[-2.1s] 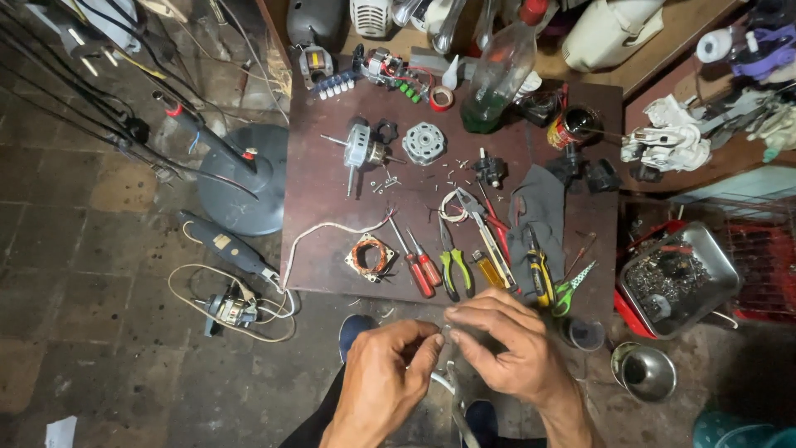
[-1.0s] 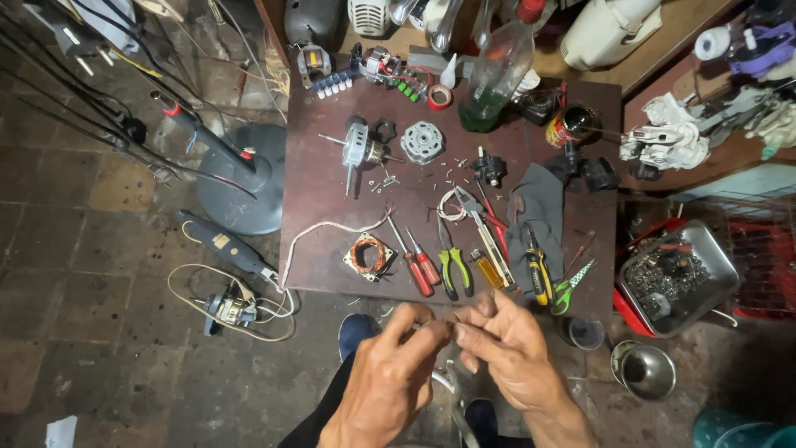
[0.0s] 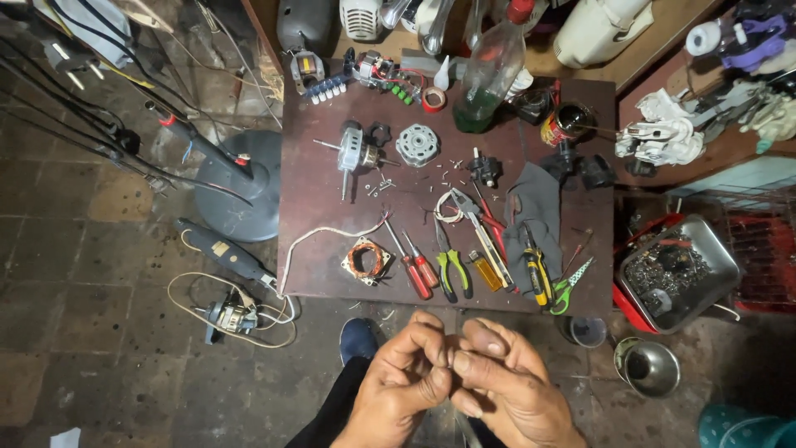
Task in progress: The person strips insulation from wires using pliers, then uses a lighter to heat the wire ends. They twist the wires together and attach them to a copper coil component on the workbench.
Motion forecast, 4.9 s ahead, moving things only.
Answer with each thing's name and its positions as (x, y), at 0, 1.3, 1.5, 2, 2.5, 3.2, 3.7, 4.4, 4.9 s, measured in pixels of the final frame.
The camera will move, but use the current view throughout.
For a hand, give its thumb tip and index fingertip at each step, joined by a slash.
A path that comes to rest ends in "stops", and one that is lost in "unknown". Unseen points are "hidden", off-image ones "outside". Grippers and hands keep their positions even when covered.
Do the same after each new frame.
white sleeved wire bundle: (317, 229) (317, 229) (317, 229) (317, 229) (317, 229) (317, 229) (314, 225) (273, 274) (243, 165)
small component with thin wire leads: (450, 357) (454, 345) (450, 341) (459, 327) (427, 309) (317, 265) (287, 252) (233, 288) (220, 286)
left hand: (448, 371)/(439, 363) (449, 351)/(445, 356) (445, 349)/(444, 354) (460, 332)/(454, 339) (418, 311)/(414, 320) (318, 271)/(320, 273) (285, 255)/(288, 258) (231, 291)/(234, 292) (224, 294)/(225, 296)
right hand: (453, 354)/(494, 356) (463, 343)/(464, 350) (458, 341)/(457, 339) (467, 331)/(461, 317) (440, 311)/(435, 300) (409, 217)/(395, 209) (400, 212)/(382, 207) (312, 259)/(311, 261) (297, 237)/(299, 236)

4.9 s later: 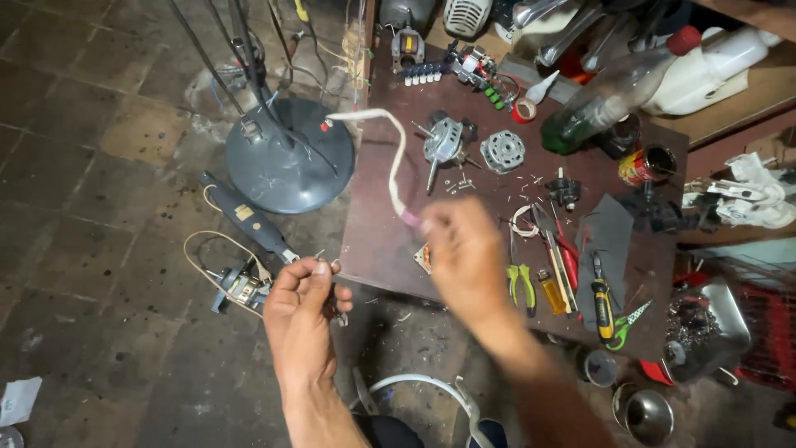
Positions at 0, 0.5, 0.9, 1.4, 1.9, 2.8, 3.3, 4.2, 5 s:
white sleeved wire bundle: (399, 131) (419, 204) (430, 215) (429, 213) (432, 213) stops
small component with thin wire leads: (320, 255) (380, 271) (414, 294) (420, 293) (424, 293) (423, 293) (423, 292) (422, 295) (415, 302)
left hand: (324, 265)/(322, 267) (378, 278)/(380, 277) (406, 295)/(414, 298) (419, 290)/(425, 296) (423, 288)/(426, 289) (417, 290)/(394, 277) (417, 295)/(397, 278) (416, 292)/(399, 284) (417, 295)/(403, 286)
right hand: (431, 220)/(427, 220) (409, 282)/(410, 268) (429, 297)/(438, 285) (425, 299)/(437, 283) (430, 296)/(439, 289) (432, 307)/(439, 289) (434, 293)/(434, 288) (436, 300)/(438, 296) (421, 311)/(424, 313)

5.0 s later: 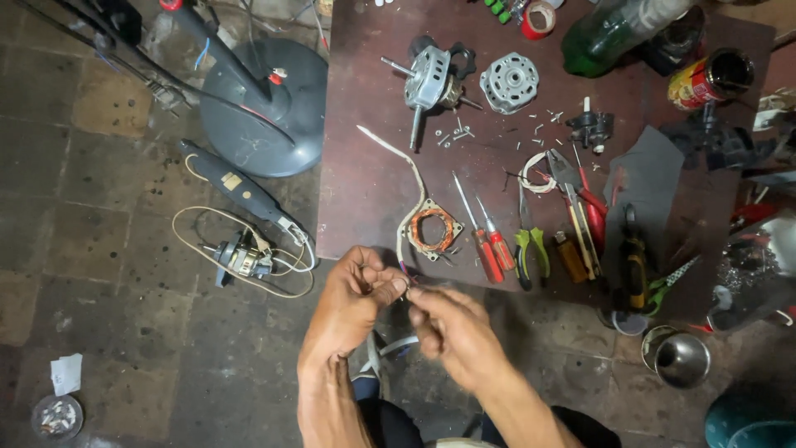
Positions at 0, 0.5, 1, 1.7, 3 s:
left hand: (404, 280)/(384, 273) (408, 281)/(390, 271) (414, 288)/(401, 270) (413, 283)/(390, 263) (414, 283)/(390, 264)
right hand: (411, 297)/(417, 297) (421, 293)/(422, 282) (423, 291)/(419, 298) (424, 296)/(427, 282) (426, 292)/(425, 291)

